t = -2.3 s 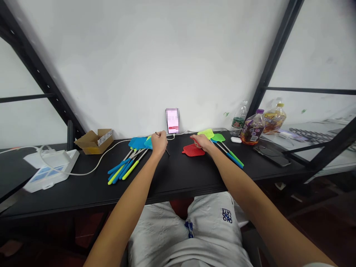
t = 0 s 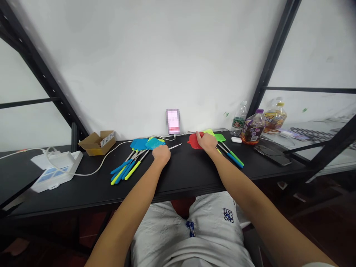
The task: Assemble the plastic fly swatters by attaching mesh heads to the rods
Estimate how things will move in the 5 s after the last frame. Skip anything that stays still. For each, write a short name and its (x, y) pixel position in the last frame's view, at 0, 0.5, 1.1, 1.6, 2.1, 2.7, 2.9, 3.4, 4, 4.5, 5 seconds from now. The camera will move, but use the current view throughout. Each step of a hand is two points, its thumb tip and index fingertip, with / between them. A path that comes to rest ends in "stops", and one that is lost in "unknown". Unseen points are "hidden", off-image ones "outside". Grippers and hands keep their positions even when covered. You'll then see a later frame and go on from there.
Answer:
red mesh swatter head: (195, 141) (193, 143) (193, 143) (193, 144) (192, 144) (198, 139) (190, 120) (166, 112) (175, 181) stops
metal swatter rod: hidden (174, 148) (176, 148) (176, 149) (176, 149) (180, 146) (174, 138) (170, 136) (184, 152) (187, 153) (188, 152)
red swatter handle grip: hidden hidden hidden hidden hidden hidden hidden (198, 133) (196, 138) stops
right hand: (197, 132)/(204, 138) (194, 133)/(201, 139) (194, 134)/(201, 139) (193, 134)/(200, 140) (192, 134)/(199, 140) (204, 128)/(207, 134) (208, 128)/(207, 133) (199, 134)/(199, 135) (196, 134)/(197, 132) (197, 135)/(200, 133) (195, 135)/(198, 134)

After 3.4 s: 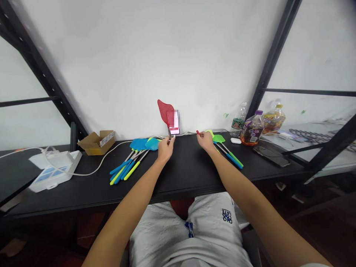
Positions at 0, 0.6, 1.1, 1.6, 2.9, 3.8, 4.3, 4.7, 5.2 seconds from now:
red mesh swatter head: (166, 113) (174, 181) (175, 180) (175, 179) (177, 177) (168, 165) (149, 130) (151, 129) (151, 135)
metal swatter rod: (170, 136) (184, 152) (187, 153) (187, 153) (185, 154) (183, 151) (171, 142) stops
red swatter handle grip: (198, 133) (196, 139) (195, 139) (194, 141) (191, 143) (191, 144) (185, 149) stops
left hand: (174, 138)/(173, 144) (188, 149)/(192, 148) (192, 153)/(195, 154) (192, 153)/(194, 154) (191, 152)/(193, 153) (190, 149)/(191, 153) (180, 139)/(183, 146) (180, 139)/(181, 145) (159, 132)/(168, 135)
right hand: (199, 134)/(199, 136) (195, 135)/(197, 132) (196, 135)/(199, 134) (195, 136)/(197, 135) (191, 136)/(193, 141) (190, 138)/(192, 144) (183, 142)/(188, 152) (179, 144)/(182, 151) (180, 146)/(185, 152)

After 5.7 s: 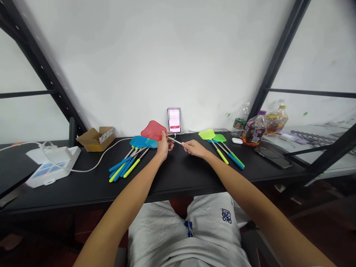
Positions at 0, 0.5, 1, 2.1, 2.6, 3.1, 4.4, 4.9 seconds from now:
red mesh swatter head: (154, 131) (198, 89) (207, 121) (211, 132) (203, 135) stops
metal swatter rod: (175, 141) (205, 116) (218, 133) (218, 143) (216, 144) stops
red swatter handle grip: (186, 148) hidden hidden hidden hidden (225, 156) stops
blue mesh swatter head: (152, 144) (152, 144) (152, 144) (152, 144) (152, 144) hidden (167, 132) (186, 145)
metal swatter rod: hidden hidden hidden hidden hidden hidden (154, 142) (167, 152)
left hand: (163, 130)/(172, 133) (179, 141)/(179, 145) (177, 143)/(178, 146) (179, 144)/(179, 147) (169, 146)/(173, 148) unknown
right hand: (182, 143)/(187, 152) (207, 125)/(206, 133) (222, 139)/(223, 138) (222, 146)/(227, 145) (214, 141)/(210, 143) (206, 149)/(203, 152) (198, 143)/(198, 145) (199, 142)/(198, 145)

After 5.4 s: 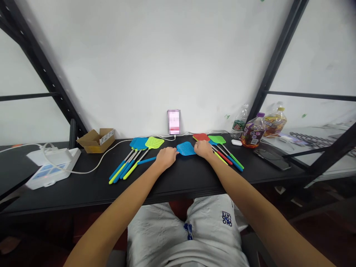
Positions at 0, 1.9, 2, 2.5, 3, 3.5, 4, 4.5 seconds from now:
metal swatter rod: (167, 155) hidden hidden (191, 156) (194, 153) (197, 145) (187, 143) (184, 145)
blue swatter handle grip: (146, 161) (175, 154) (177, 152) (182, 148) (189, 144) (196, 140) (198, 143) (194, 144)
left hand: (178, 152)/(175, 155) (208, 167)/(200, 165) (211, 170)/(201, 167) (215, 185)/(205, 175) (215, 184)/(205, 175) (199, 157)/(204, 154) (179, 139)/(184, 139) (178, 140)/(178, 143)

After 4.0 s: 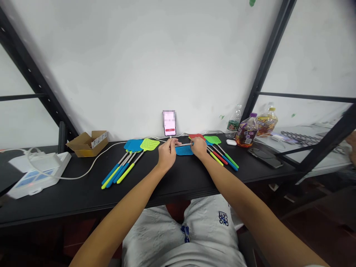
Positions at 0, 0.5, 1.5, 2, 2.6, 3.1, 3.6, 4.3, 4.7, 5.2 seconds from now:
metal swatter rod: (182, 145) (179, 146) (164, 153) (164, 153) (165, 153) (165, 153) (165, 152) (157, 152) stops
blue swatter handle grip: (194, 144) (190, 145) (182, 148) (183, 148) (184, 147) (184, 146) (184, 147) (196, 141) (195, 144) hidden
left hand: (174, 140)/(179, 140) (173, 142)/(174, 144) (181, 151)/(179, 152) (181, 150)/(179, 151) (182, 148)/(179, 150) (182, 147)/(178, 149) (183, 148)/(177, 150) (178, 145)/(169, 150) (177, 147)/(168, 151) (175, 146)/(167, 151)
right hand: (193, 144)/(191, 144) (192, 145)/(191, 146) (183, 149)/(185, 150) (183, 149)/(184, 150) (184, 148)/(183, 150) (184, 148)/(183, 150) (185, 148)/(184, 148) (197, 144)/(195, 144) (195, 145)/(194, 145) (184, 146)/(192, 145)

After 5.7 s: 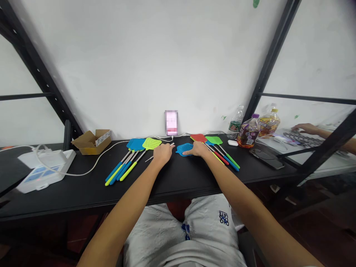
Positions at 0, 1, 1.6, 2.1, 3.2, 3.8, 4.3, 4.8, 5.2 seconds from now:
blue mesh swatter head: (185, 150) (186, 144) (188, 139) (186, 138) (184, 140) (182, 140) (165, 169) (144, 185) (145, 188)
metal swatter rod: (160, 154) (155, 146) (160, 141) (162, 141) (161, 140) (160, 140) (156, 149) (168, 158) (172, 163)
blue swatter handle grip: hidden hidden hidden hidden hidden hidden (194, 146) (187, 149) (186, 153)
left hand: (174, 146)/(169, 150) (149, 133)/(155, 140) (151, 138)/(156, 140) (152, 139)/(156, 140) (155, 140)/(156, 140) (154, 139)/(155, 140) (155, 136)/(153, 142) (184, 151)/(176, 155) (188, 158)/(182, 161)
right hand: (183, 154)/(193, 148) (189, 147)/(191, 146) (193, 138)/(194, 143) (191, 136)/(192, 142) (187, 141)/(190, 144) (185, 142)/(188, 145) (191, 135)/(190, 149) (184, 144)/(188, 151) (184, 148)/(188, 156)

